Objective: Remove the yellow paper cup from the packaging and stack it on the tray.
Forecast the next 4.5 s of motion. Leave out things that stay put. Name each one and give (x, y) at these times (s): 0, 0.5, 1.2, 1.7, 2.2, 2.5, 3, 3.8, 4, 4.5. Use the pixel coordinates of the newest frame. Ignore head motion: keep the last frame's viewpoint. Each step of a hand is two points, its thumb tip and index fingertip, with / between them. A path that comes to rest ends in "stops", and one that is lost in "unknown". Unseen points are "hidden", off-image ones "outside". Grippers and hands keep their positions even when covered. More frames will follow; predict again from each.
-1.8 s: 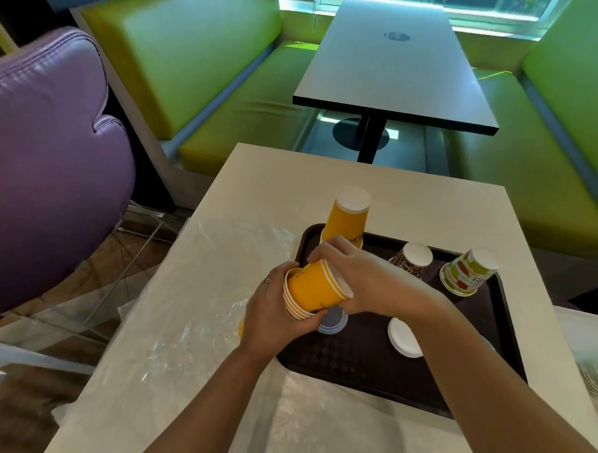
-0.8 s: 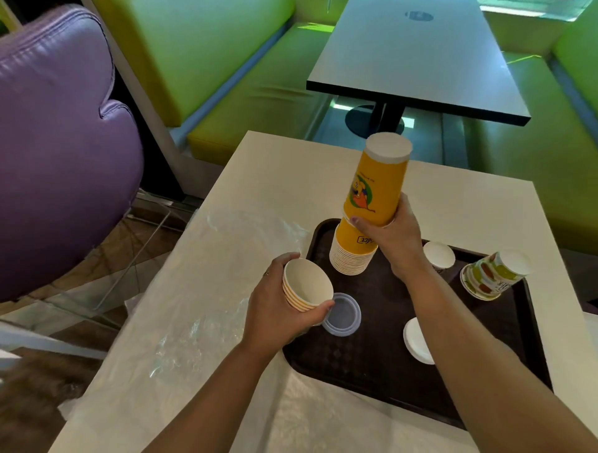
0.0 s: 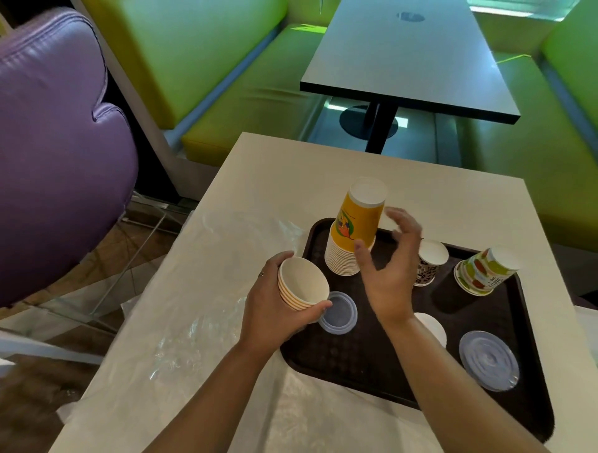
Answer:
yellow paper cup: hidden (307, 296) (338, 305) (362, 155) (366, 206) (365, 210) (377, 220) stops
yellow paper cup: hidden hidden hidden hidden hidden hidden (300, 294) (335, 302) (345, 287) (382, 137)
yellow paper cup: (302, 286) (297, 296) (302, 314) (301, 293) (301, 291) (300, 291) (289, 296) (303, 306) (307, 299) (311, 278)
left hand: (331, 305)/(292, 249) (330, 309)/(295, 259) (338, 318)/(308, 273) (329, 311)/(295, 257) (327, 311)/(294, 256) (328, 311)/(293, 257) (319, 308)/(289, 263) (342, 314)/(310, 259) (348, 305)/(313, 252) (341, 298)/(304, 243)
right hand: (355, 236)/(383, 211) (289, 305)/(294, 251) (353, 275)/(312, 239) (346, 200)/(375, 142) (340, 238)/(370, 205) (338, 241)/(371, 208) (277, 312)/(289, 253) (334, 310)/(305, 247) (367, 287)/(324, 241) (351, 192)/(397, 148)

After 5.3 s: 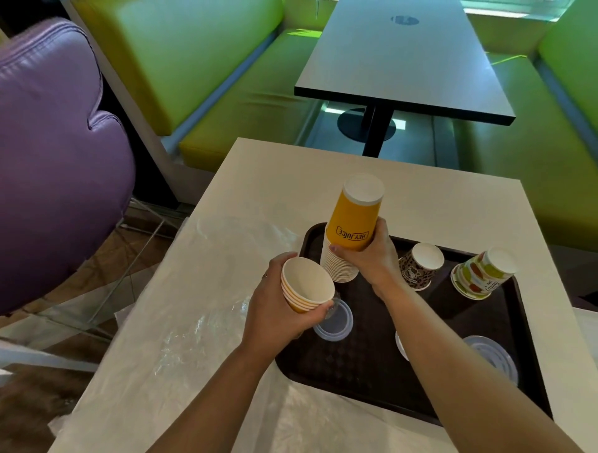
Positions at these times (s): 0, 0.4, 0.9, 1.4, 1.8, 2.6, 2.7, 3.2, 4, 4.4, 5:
yellow paper cup: (356, 213) (352, 227) (352, 227) (352, 227) (352, 227) hidden hidden hidden hidden hidden hidden
yellow paper cup: hidden (306, 291) (314, 297) (325, 288) (356, 146) (356, 211) stops
yellow paper cup: (306, 287) (299, 296) (301, 308) (302, 307) (302, 287) (305, 284) (306, 285) (310, 286) (319, 294) (319, 293) (322, 278)
clear plastic cup sleeve: hidden hidden hidden hidden (327, 299) (333, 296) (334, 296) (320, 315) (298, 346) (297, 349) (301, 338)
left hand: (335, 308)/(299, 252) (329, 309)/(299, 261) (338, 319)/(309, 260) (345, 314)/(312, 260) (333, 308)/(296, 254) (335, 304)/(300, 251) (337, 304)/(301, 252) (337, 308)/(306, 253) (339, 329)/(316, 268) (335, 328)/(312, 276) (329, 311)/(313, 270)
right hand: (330, 247)/(364, 213) (283, 313)/(286, 256) (304, 306)/(300, 248) (352, 287)/(313, 247) (341, 201)/(392, 137) (328, 247)/(356, 215) (325, 246)/(356, 215) (292, 302)/(302, 252) (312, 293)/(311, 242) (325, 322)/(310, 249) (363, 281)/(318, 236)

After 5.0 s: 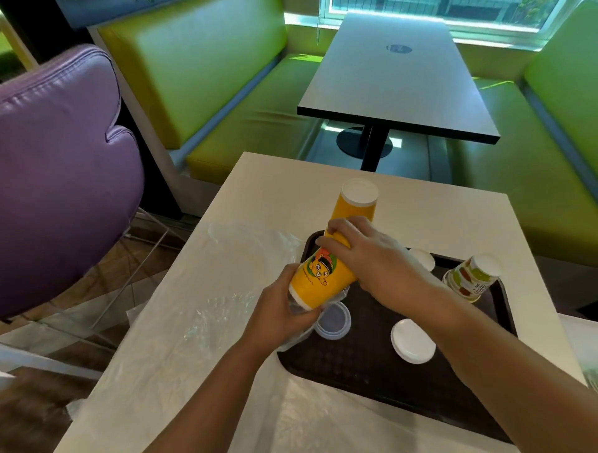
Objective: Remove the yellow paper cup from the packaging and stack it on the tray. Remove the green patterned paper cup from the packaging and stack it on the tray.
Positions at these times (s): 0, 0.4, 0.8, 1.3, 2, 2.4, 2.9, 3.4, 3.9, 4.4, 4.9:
yellow paper cup: (323, 275) (354, 160) (356, 197) (352, 210) stops
clear plastic cup sleeve: (304, 329) (301, 291) (302, 291) (303, 289) (331, 345) (361, 406) (340, 436) (338, 439) (336, 430) (342, 428) (342, 430)
left hand: (329, 305)/(315, 268) (312, 288)/(299, 264) (310, 287)/(299, 265) (315, 287)/(303, 265) (275, 324)/(280, 284) (271, 366)/(271, 342) (194, 403)/(199, 412) (198, 391)/(185, 375) (307, 444)/(303, 395) (302, 435)/(284, 382) (293, 433)/(278, 374)
right hand: (360, 278)/(320, 237) (337, 204)/(368, 142) (333, 222)/(366, 192) (351, 233)/(392, 212) (379, 313)/(377, 307) (442, 395)/(441, 386) (473, 447)/(487, 446) outside/(555, 445) (307, 441)/(313, 400) outside/(412, 415) outside/(445, 421)

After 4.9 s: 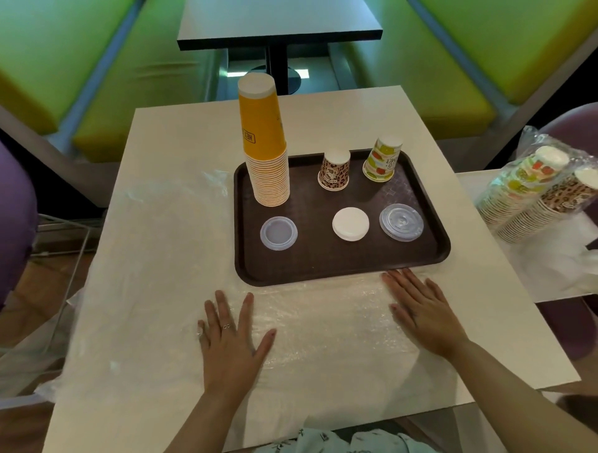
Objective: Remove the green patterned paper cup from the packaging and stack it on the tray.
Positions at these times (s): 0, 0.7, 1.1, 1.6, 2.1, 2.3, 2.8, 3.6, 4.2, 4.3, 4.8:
clear plastic cup sleeve: (322, 327) (282, 319) stops
sleeved stack of green patterned cups: (521, 187) (521, 187) (521, 187) (521, 187) (522, 178) (519, 178) (517, 169) (482, 219) (425, 263) (420, 265) (407, 272)
left hand: (271, 328)/(245, 293) (242, 319)/(222, 293) (368, 257)/(362, 239) (526, 200)/(507, 167) (544, 201)/(512, 165) (541, 199)/(509, 167) (560, 194)/(522, 165) (489, 275)/(443, 220) (447, 308)/(428, 266) (449, 308)/(428, 270) (452, 333)/(397, 273)
right hand: (393, 299)/(387, 273) (434, 298)/(423, 268) (512, 248)/(508, 232) (540, 205)/(556, 185) (539, 196)/(548, 181) (541, 196)/(547, 181) (541, 202)/(512, 206) (514, 195)/(539, 131) (422, 306)/(449, 232) (412, 309)/(430, 244) (402, 318)/(403, 289)

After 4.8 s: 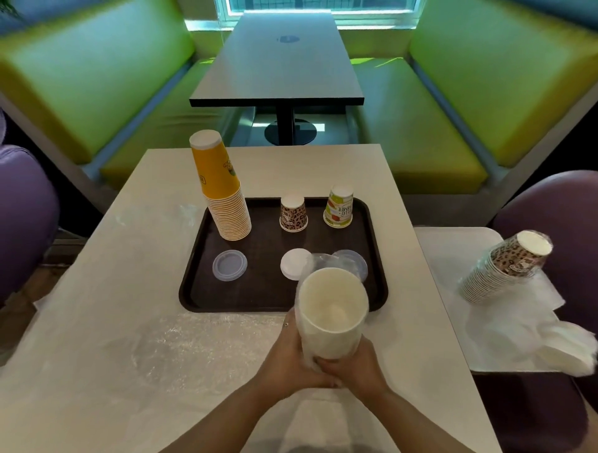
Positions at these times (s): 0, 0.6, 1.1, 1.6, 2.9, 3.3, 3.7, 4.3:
sleeved stack of green patterned cups: (331, 316) (332, 312) (354, 283) (269, 294) (273, 306) (267, 304) (269, 303) (271, 297)
green patterned paper cup: hidden hidden hidden hidden (288, 261) (295, 246) (307, 240) (336, 180)
left hand: (347, 382)/(319, 315) (345, 366)/(328, 327) (356, 360)/(316, 261) (271, 336)/(259, 266) (308, 283)/(290, 248) (305, 273)/(289, 245) (310, 265)/(294, 240) (308, 260)/(288, 250)
right hand: (311, 360)/(326, 333) (324, 371)/(356, 282) (329, 311)/(358, 253) (294, 245)/(305, 231) (293, 262)/(289, 251) (309, 244)/(303, 227) (320, 269)/(297, 228) (324, 194)/(345, 175)

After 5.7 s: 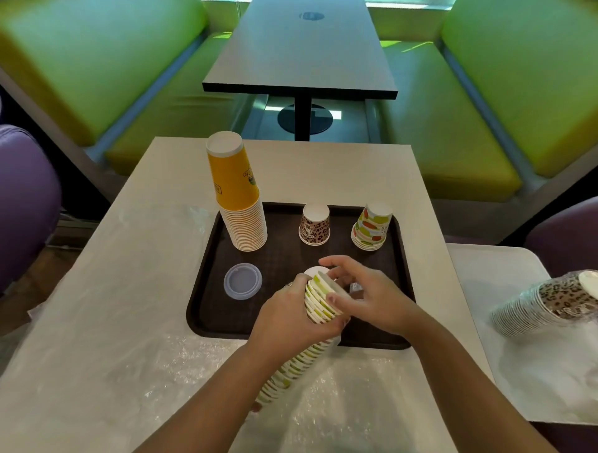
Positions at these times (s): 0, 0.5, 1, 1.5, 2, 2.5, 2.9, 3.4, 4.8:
sleeved stack of green patterned cups: (299, 347) (301, 351) (293, 356) (299, 348) (301, 339) (301, 337) (302, 346) (306, 355) (326, 333)
green patterned paper cup: (327, 290) (331, 296) (344, 289) (349, 233) (377, 207) (375, 225) stops
left hand: (349, 315)/(324, 286) (353, 320)/(327, 281) (350, 322)/(330, 284) (350, 312)/(320, 274) (350, 307)/(319, 276) (350, 308)/(318, 273) (348, 319)/(323, 281) (338, 378)/(324, 295) (340, 370)/(316, 300)
right hand: (324, 294)/(319, 258) (324, 308)/(314, 270) (346, 301)/(330, 258) (360, 255)/(353, 206) (358, 223)/(383, 202) (360, 231)/(399, 211) (314, 308)/(313, 267) (341, 301)/(339, 276) (301, 375)/(334, 282)

